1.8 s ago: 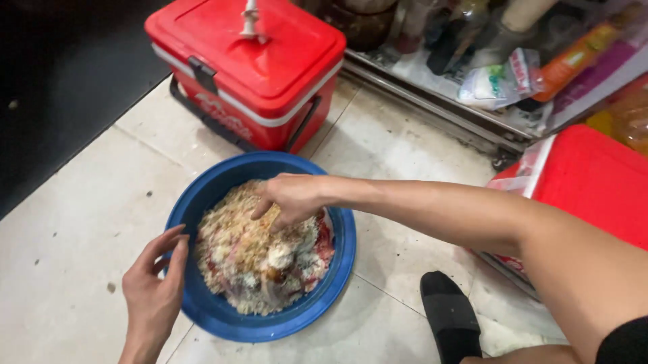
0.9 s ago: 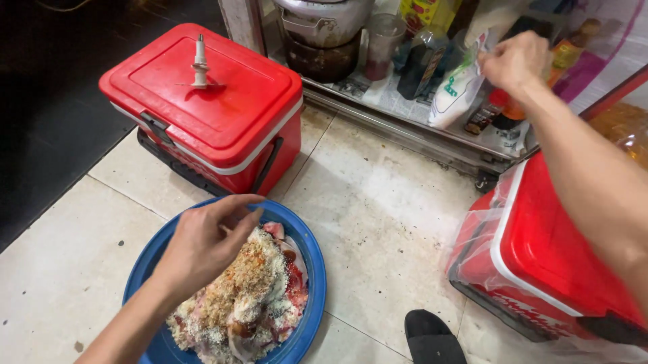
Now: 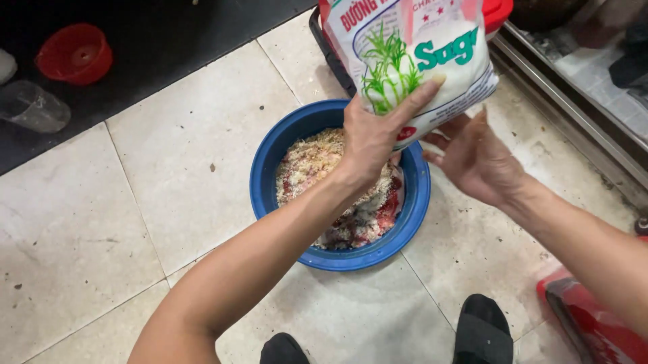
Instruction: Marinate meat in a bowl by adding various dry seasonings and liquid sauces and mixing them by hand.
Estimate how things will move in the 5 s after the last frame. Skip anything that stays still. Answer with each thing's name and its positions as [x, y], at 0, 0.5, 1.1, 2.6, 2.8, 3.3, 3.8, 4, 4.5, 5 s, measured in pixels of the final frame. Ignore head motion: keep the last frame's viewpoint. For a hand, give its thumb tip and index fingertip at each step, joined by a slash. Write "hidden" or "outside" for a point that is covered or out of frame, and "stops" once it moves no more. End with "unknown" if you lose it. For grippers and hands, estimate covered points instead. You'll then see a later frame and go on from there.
plastic bag of white sugar: [415, 51] [442, 74] [432, 118] [471, 116] [453, 99] [433, 111] [456, 100] [429, 102] [419, 113] [449, 108]
left hand: [433, 103]/[422, 88] [376, 55]/[393, 72] [302, 90]/[320, 86] [260, 107]/[279, 109] [263, 108]/[280, 111] [264, 109]/[281, 112] [292, 76]/[311, 77] [389, 50]/[384, 56] [413, 56]/[391, 60] [382, 120]/[358, 95]
right hand: [493, 108]/[433, 78] [515, 78]/[455, 47] [478, 103]/[463, 82] [520, 93]/[485, 76] [536, 82]/[496, 66] [517, 88]/[480, 71] [514, 91]/[469, 65] [474, 102]/[429, 93] [456, 104]/[411, 95] [502, 87]/[472, 70]

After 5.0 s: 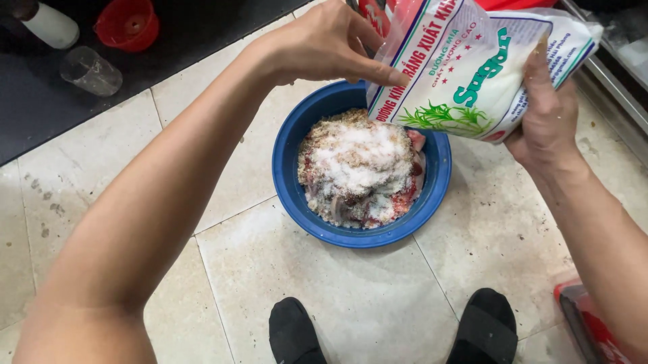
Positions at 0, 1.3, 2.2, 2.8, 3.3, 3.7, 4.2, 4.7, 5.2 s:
plastic bag of white sugar: [471, 73] [468, 80] outside outside outside hidden hidden hidden hidden
left hand: [399, 83]/[381, 57] [397, 90]/[393, 70] outside outside outside [394, 47]/[403, 57] [298, 70]/[313, 72] [279, 88]/[293, 91] [277, 101]/[289, 105]
right hand: [541, 53]/[512, 35] [530, 66]/[502, 49] [484, 140]/[458, 130] [471, 120]/[449, 111] [446, 133]/[429, 133] [404, 199]/[396, 171] [365, 166]/[363, 141] [320, 159]/[314, 139] [337, 198]/[339, 162]

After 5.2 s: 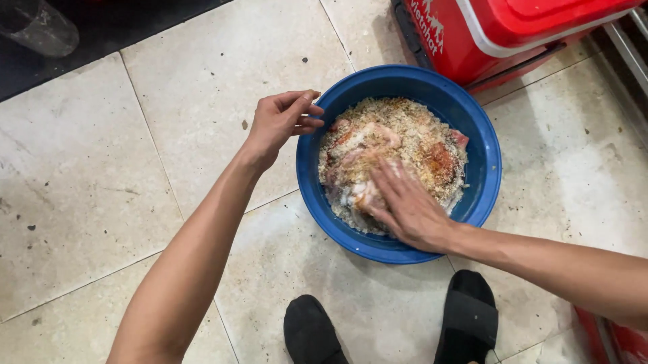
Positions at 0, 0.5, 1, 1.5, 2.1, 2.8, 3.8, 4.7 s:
heap of seasoned raw meat pieces: [391, 166] [382, 167] [393, 167] [391, 168] [393, 169] [386, 167] [391, 173] [393, 183]
left hand: [310, 94]/[319, 97] [311, 101]/[320, 103] [316, 104]/[325, 105] [317, 105]/[325, 107] [322, 107]/[330, 108] [354, 145]/[346, 142] [374, 179]/[365, 165] [397, 157]/[385, 141]
right hand: [372, 205]/[372, 164] [383, 157]/[371, 131] [340, 205]/[321, 173] [389, 159]/[376, 135] [330, 160]/[326, 134] [405, 147]/[412, 117] [421, 172]/[403, 150] [405, 163]/[400, 155]

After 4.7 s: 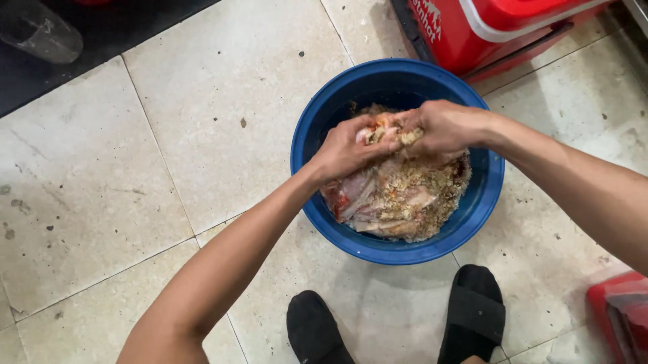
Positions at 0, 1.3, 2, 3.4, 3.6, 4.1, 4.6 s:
heap of seasoned raw meat pieces: [395, 174] [390, 165] [392, 165] [391, 170] [390, 161] [388, 164] [388, 169]
left hand: [394, 148]/[383, 130] [405, 198]/[378, 130] [368, 180]/[365, 145] [384, 151]/[376, 126] [379, 154]/[375, 122] [365, 131]/[344, 120] [380, 131]/[372, 110]
right hand: [405, 154]/[401, 145] [416, 164]/[418, 134] [439, 180]/[416, 164] [403, 145]/[397, 130] [408, 145]/[404, 132] [418, 132]/[417, 112] [389, 135]/[372, 114]

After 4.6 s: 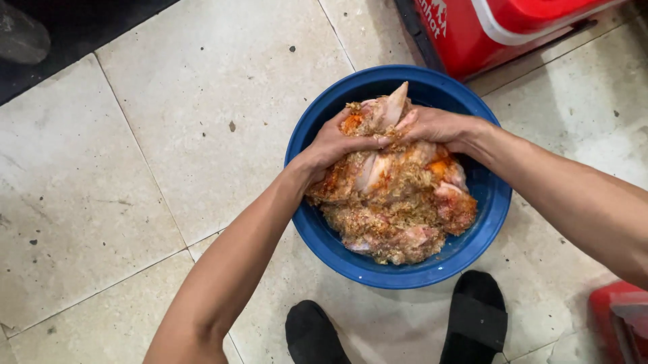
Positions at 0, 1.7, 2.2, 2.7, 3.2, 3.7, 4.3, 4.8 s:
heap of seasoned raw meat pieces: [391, 180] [378, 176] [388, 171] [388, 188] [401, 202] [387, 192] [382, 188] [383, 194]
left hand: [382, 142]/[373, 116] [397, 150]/[391, 127] [398, 138]/[397, 124] [379, 153]/[370, 130] [405, 202]/[394, 144] [356, 172]/[324, 151] [348, 153]/[321, 146] [378, 172]/[369, 141]

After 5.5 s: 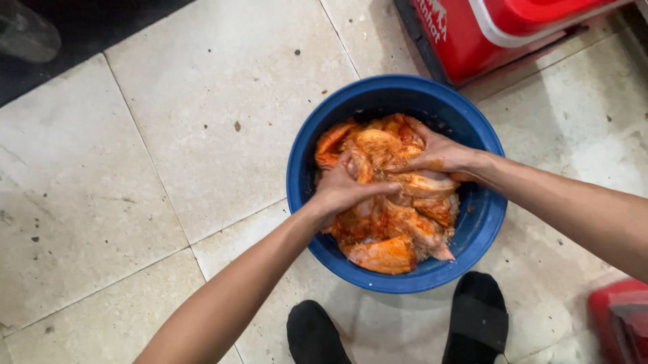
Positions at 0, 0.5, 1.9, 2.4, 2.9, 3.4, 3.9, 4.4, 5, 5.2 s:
heap of seasoned raw meat pieces: [387, 190] [398, 182] [413, 142] [390, 180] [393, 191] [410, 143] [387, 177] [389, 180] [394, 183] [394, 178]
left hand: [391, 185]/[358, 147] [387, 164]/[382, 141] [397, 167]/[369, 77] [368, 180]/[330, 147] [381, 178]/[383, 154] [385, 181]/[382, 117] [369, 159]/[331, 145] [382, 168]/[374, 126] [362, 217]/[371, 180] [368, 159]/[351, 148]
right hand: [392, 169]/[400, 115] [400, 156]/[388, 145] [431, 153]/[416, 104] [435, 192]/[424, 148] [406, 162]/[393, 153] [435, 165]/[429, 124] [415, 146]/[413, 125] [408, 168]/[391, 153] [439, 189]/[426, 157] [415, 150]/[422, 135]

